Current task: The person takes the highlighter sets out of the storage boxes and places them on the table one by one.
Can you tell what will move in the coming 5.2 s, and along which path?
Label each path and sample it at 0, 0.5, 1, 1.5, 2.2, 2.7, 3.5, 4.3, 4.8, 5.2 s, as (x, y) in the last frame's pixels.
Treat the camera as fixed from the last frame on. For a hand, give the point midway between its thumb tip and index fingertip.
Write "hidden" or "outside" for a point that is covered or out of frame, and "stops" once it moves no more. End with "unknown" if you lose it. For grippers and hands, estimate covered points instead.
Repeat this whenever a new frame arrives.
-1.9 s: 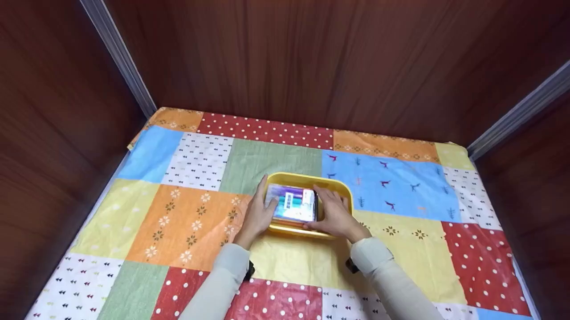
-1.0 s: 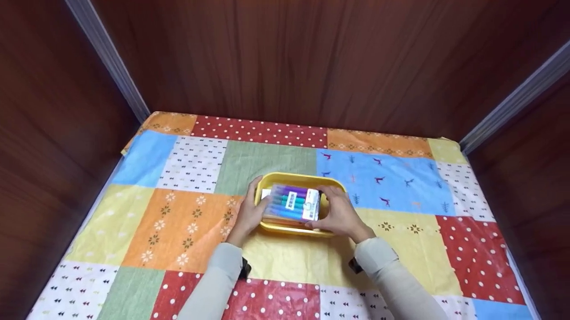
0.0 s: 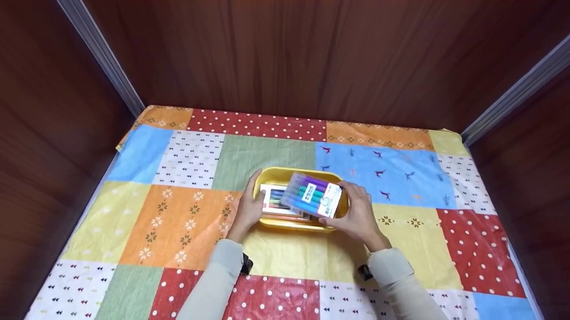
clear case of purple, teal and blue highlighters: (311, 196) (322, 193) (328, 189) (337, 188) (351, 187) (356, 191) (379, 196) (374, 208) (367, 208) (364, 209)
right hand: (332, 198) (343, 198) (348, 194) (356, 196) (371, 197) (374, 202) (388, 210) (383, 221) (376, 222) (370, 222)

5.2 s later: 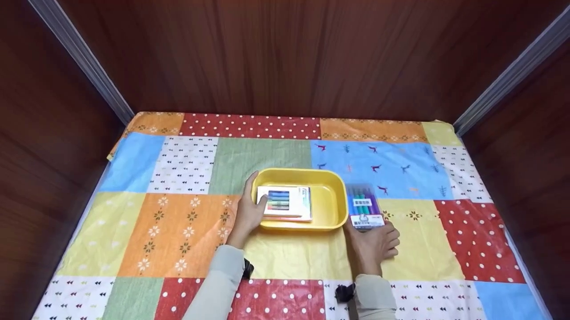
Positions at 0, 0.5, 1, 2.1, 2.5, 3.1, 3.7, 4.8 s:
left hand: (267, 179) (266, 180) (266, 180) (266, 179) (267, 178) (265, 179) (267, 167) (266, 172)
right hand: (370, 218) (370, 218) (380, 208) (324, 186) (312, 190) (295, 196) stops

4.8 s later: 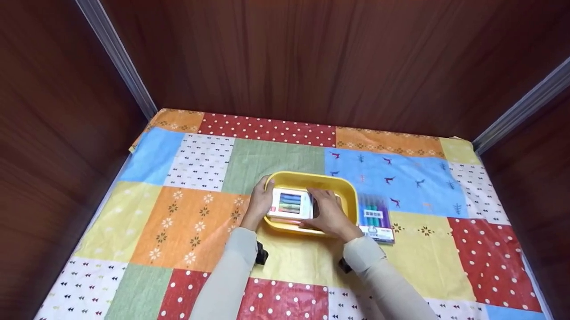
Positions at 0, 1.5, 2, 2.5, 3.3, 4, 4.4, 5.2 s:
white box of pastel highlighters: (292, 204) (303, 205) (309, 203) (316, 200) (331, 196) (347, 197) (356, 197) (377, 202)
right hand: (307, 202) (319, 205) (325, 205) (333, 205) (346, 200) (363, 203) (373, 204) (392, 211)

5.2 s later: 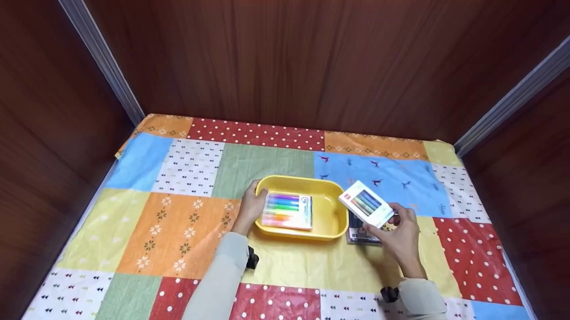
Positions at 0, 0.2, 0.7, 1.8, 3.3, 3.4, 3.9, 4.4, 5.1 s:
white box of pastel highlighters: (366, 204) (370, 202) (378, 204) (393, 215) (398, 220) stops
right hand: (380, 212) (383, 211) (390, 213) (403, 225) (406, 230) (406, 232) (406, 235) (408, 232) (391, 212)

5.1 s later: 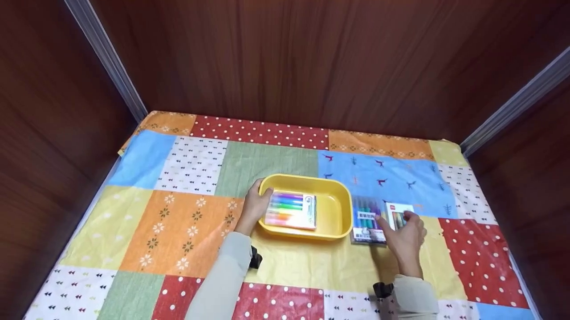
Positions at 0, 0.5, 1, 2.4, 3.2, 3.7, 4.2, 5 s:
right hand: (396, 213) (378, 205) (360, 200) (331, 201) (321, 203) (317, 204) stops

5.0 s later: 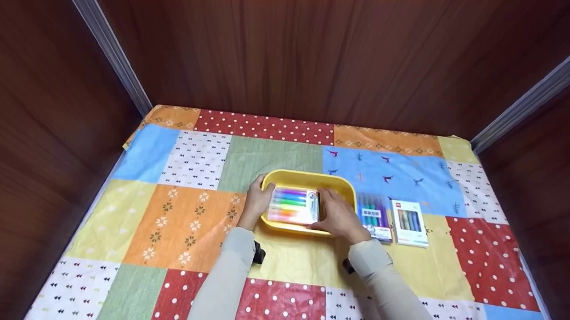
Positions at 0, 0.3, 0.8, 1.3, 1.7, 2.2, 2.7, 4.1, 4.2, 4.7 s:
clear case of neon rainbow highlighters: (294, 205) (294, 205) (294, 206) (293, 206) (293, 206) (293, 207) (294, 206) (308, 201) (309, 200) (315, 198)
right hand: (317, 202) (316, 203) (316, 203) (316, 204) (316, 205) (315, 205) (316, 206) (329, 203) (330, 202) (336, 202)

